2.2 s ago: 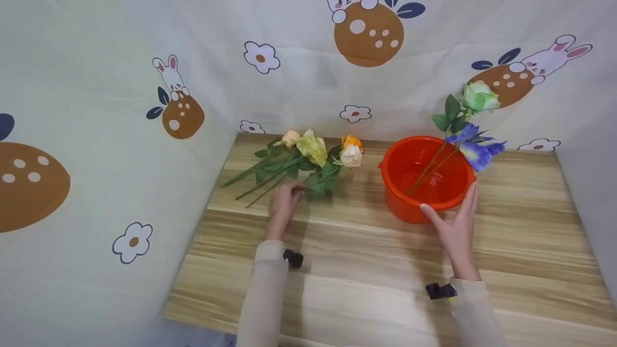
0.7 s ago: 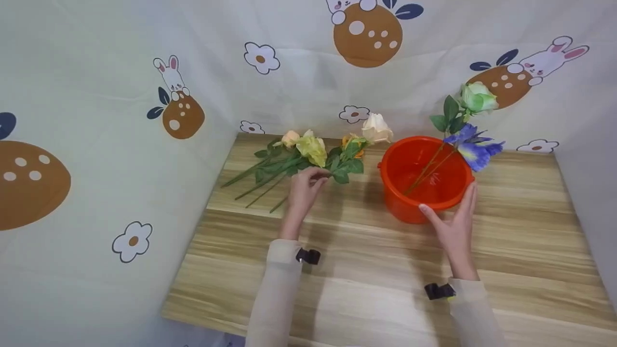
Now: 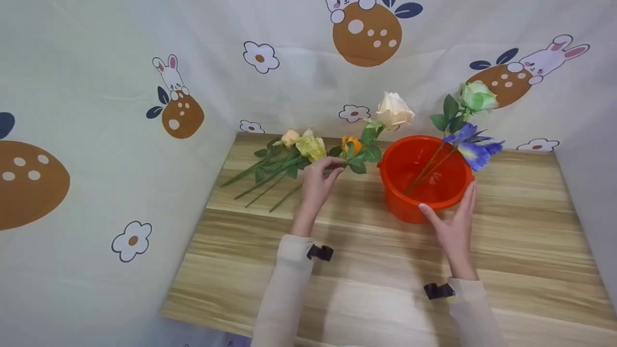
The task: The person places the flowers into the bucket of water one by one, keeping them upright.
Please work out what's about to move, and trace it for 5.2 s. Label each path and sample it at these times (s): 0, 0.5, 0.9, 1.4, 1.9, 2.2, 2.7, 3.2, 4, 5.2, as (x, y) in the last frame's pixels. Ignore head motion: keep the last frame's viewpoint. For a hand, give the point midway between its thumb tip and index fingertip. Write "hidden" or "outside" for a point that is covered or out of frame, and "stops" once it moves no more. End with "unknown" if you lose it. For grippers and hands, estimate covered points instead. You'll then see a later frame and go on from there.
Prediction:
cream rose with leafy stem: (365, 144) (388, 135) (414, 124) (443, 116) (457, 113) (454, 122) (453, 137) (459, 163) stops
left hand: (341, 167) (359, 157) (382, 147) (408, 140) (424, 141) (424, 149) (424, 167) (424, 174) (423, 165) (331, 165)

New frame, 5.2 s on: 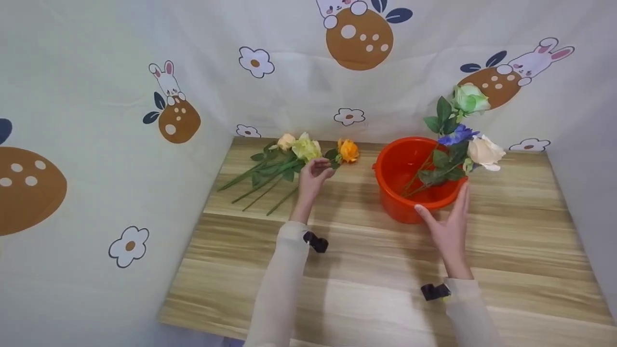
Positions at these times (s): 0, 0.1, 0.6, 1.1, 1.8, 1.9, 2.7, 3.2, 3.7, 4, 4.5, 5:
orange rose with leafy stem: (333, 162) (333, 162) (333, 162) (333, 162) (332, 170) (336, 174) (345, 152) (352, 137) (369, 121) (385, 104) (412, 85) (433, 98)
left hand: (327, 167) (321, 169) (301, 180) (302, 186) (307, 195) (309, 196) (320, 183) (329, 171) (343, 156) (358, 142) (384, 128) (404, 133)

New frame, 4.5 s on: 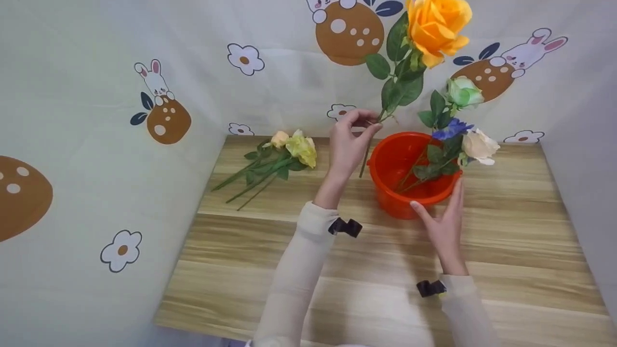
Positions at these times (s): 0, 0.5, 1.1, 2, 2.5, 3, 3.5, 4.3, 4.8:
orange rose with leafy stem: (403, 80) (425, 93) (430, 116) (426, 123) (421, 121) stops
left hand: (376, 124) (397, 129) (405, 150) (402, 162) (402, 162) (401, 161) (386, 157) (354, 159) (329, 165)

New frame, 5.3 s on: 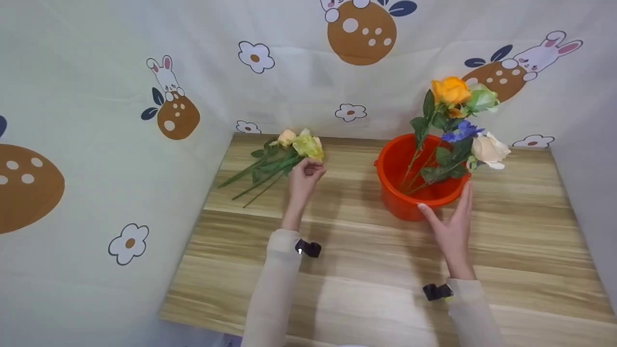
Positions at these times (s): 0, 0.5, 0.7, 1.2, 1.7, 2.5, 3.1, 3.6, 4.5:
left hand: (320, 169) (308, 173) (304, 175) (296, 176) (288, 176) (282, 178) (282, 179) (282, 180) (285, 187)

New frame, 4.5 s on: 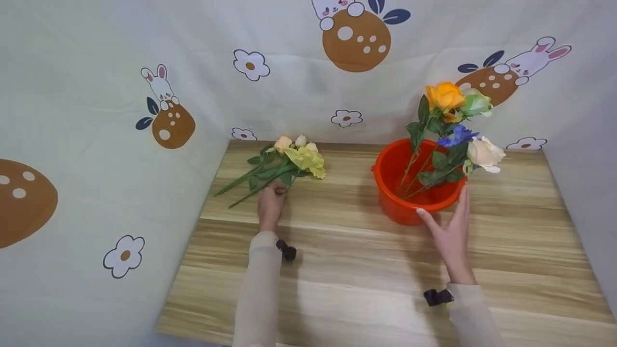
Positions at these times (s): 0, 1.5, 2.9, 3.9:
yellow flower with thin stem: (297, 171) (301, 169) (318, 162) (335, 155)
left hand: (282, 194) (288, 193) (305, 187) (323, 183)

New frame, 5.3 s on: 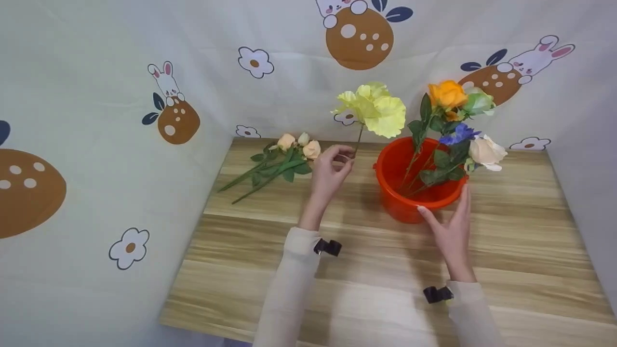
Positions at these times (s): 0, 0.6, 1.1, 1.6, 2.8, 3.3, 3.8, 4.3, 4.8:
yellow flower with thin stem: (362, 127) (379, 112) (395, 102) (410, 100) (430, 126) (429, 136) (429, 139) (429, 136) (436, 135)
left hand: (349, 159) (365, 146) (381, 137) (397, 133) (416, 150) (414, 157) (413, 161) (415, 165) (417, 168)

